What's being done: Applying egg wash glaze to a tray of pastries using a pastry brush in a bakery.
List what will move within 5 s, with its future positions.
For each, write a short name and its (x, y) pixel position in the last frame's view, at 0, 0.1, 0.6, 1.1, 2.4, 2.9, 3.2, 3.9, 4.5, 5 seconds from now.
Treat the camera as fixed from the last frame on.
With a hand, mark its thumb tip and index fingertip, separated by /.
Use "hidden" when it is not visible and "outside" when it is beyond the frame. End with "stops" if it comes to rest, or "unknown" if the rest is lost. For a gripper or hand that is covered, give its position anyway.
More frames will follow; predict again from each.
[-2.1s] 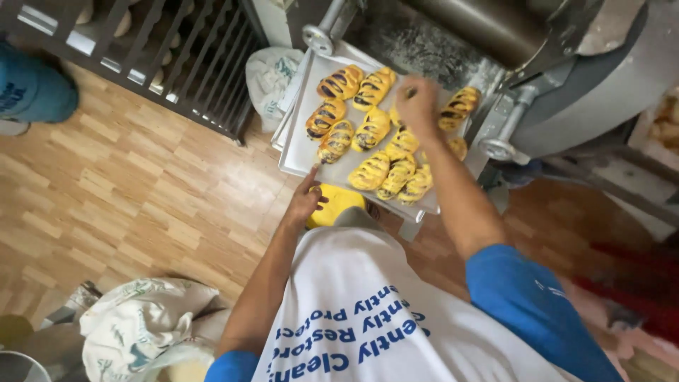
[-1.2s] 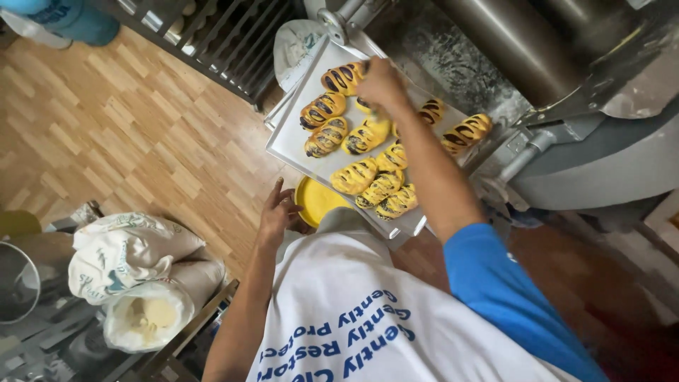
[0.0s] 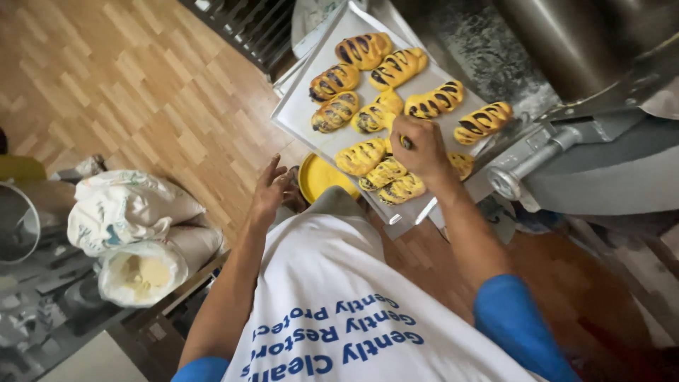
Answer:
pastry brush with yellow and black handle: (404, 138) (385, 147) (374, 136) (327, 81) (367, 53) (372, 58) (331, 30) (338, 49) (332, 60) (294, 77)
metal baking tray of pastries: (387, 115) (387, 115) (387, 115) (373, 110) (374, 101) (368, 91) (369, 90) (364, 87) (363, 97) (365, 96)
left hand: (287, 176)/(276, 157) (284, 178)/(274, 158) (273, 162)/(267, 142) (263, 111)/(267, 97) (298, 91)/(297, 64) (298, 92)/(295, 64) (301, 90)/(297, 65) (298, 84)/(298, 60) (300, 95)/(304, 71) (292, 101)/(303, 86)
right hand: (392, 133)/(399, 141) (375, 147)/(377, 148) (370, 142)/(374, 150) (324, 80)/(325, 72) (367, 33)/(381, 41) (382, 40)/(397, 46) (318, 26)/(322, 23) (322, 45)/(318, 45) (320, 54)/(321, 58) (281, 70)/(278, 71)

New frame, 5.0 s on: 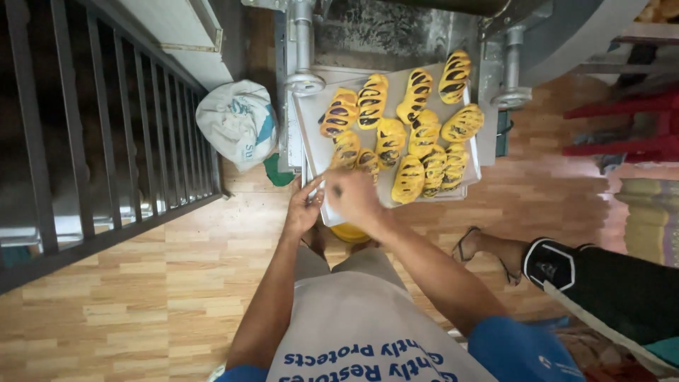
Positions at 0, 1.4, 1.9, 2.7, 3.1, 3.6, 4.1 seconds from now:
pastry brush with yellow and black handle: (338, 180) (356, 195) (342, 120) (329, 125) (381, 128) (364, 135) hidden
metal baking tray of pastries: (386, 139) (405, 146) (397, 137) (382, 114) (379, 116) (382, 116) (393, 122)
left hand: (320, 195)/(320, 177) (247, 252)/(239, 234) (297, 169)/(279, 142) (304, 157)/(290, 130) stops
right hand: (325, 186)/(323, 189) (345, 192)/(348, 196) (348, 120)/(351, 125) (321, 119)/(331, 117) (376, 120)/(381, 128) (358, 134)/(356, 145) (352, 104)/(349, 112)

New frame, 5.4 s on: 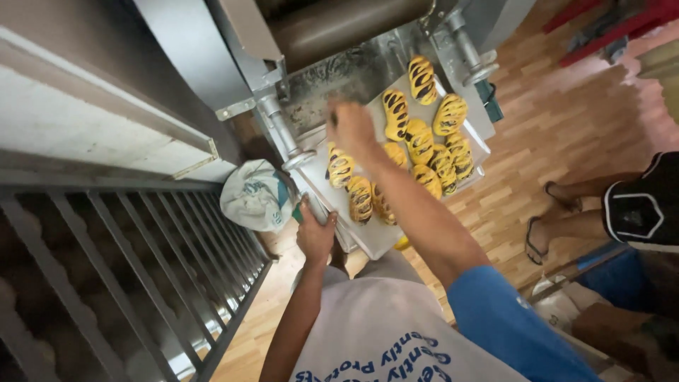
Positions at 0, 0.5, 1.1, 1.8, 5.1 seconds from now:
pastry brush with yellow and black handle: (334, 122) (339, 95) (347, 113) (366, 170) (473, 206)
metal baking tray of pastries: (393, 157) (387, 160) (388, 157) (399, 155) (416, 150)
right hand: (326, 126)/(330, 129) (326, 114)/(331, 110) (332, 107)/(338, 113) (359, 167)/(358, 168) (483, 204)/(479, 205)

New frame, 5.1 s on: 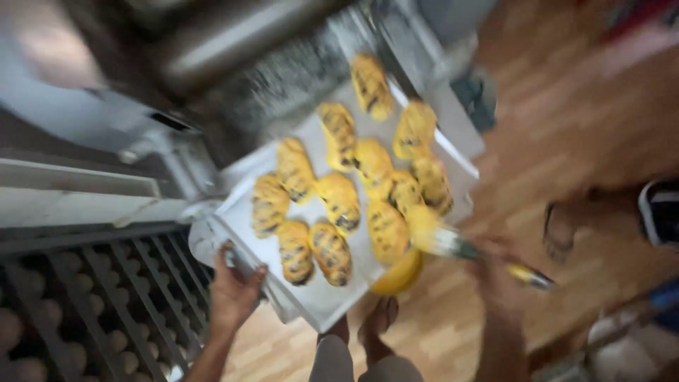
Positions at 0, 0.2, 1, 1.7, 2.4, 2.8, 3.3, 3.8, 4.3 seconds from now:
pastry brush with yellow and black handle: (472, 251) (318, 165) (272, 174) (248, 153) (252, 227) (280, 190) (269, 189) (270, 114) (299, 115)
metal baking tray of pastries: (345, 196) (340, 194) (321, 199) (323, 198) stops
right hand: (485, 248)/(480, 250) (316, 170)/(332, 192) (260, 191)/(270, 187) (242, 147)/(246, 151) (252, 228)/(260, 231) (292, 181)/(291, 183) (263, 183)/(262, 187) (259, 103)/(273, 89) (290, 92)/(298, 88)

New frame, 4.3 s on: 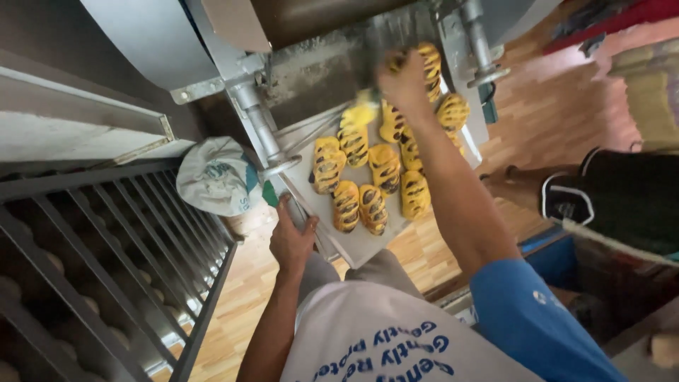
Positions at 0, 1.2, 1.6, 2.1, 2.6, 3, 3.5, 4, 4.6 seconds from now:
pastry brush with yellow and black handle: (376, 90) (387, 161) (396, 149) (400, 153) (402, 154) (382, 142) (407, 142) (441, 93) (406, 145)
right hand: (375, 68)/(378, 64) (382, 152)/(392, 171) (387, 144)/(396, 164) (390, 145)/(397, 155) (396, 149)/(398, 153) (385, 137)/(385, 141) (401, 150)/(395, 148) (436, 86)/(439, 104) (401, 148)/(400, 148)

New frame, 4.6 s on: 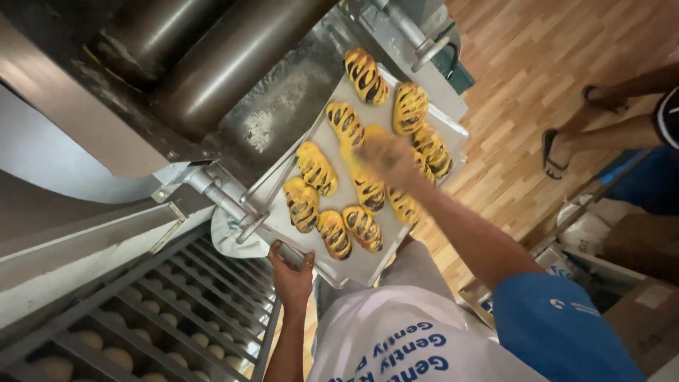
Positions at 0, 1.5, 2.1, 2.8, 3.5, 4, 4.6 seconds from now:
pastry brush with yellow and black handle: (367, 158) (358, 96) (337, 129) (318, 120) (325, 104) (324, 96) (364, 150)
right hand: (364, 162)/(362, 164) (355, 89)/(357, 101) (329, 126)/(337, 136) (311, 116)/(310, 119) (313, 95)/(317, 84) (309, 99)/(322, 112) (354, 164)/(351, 164)

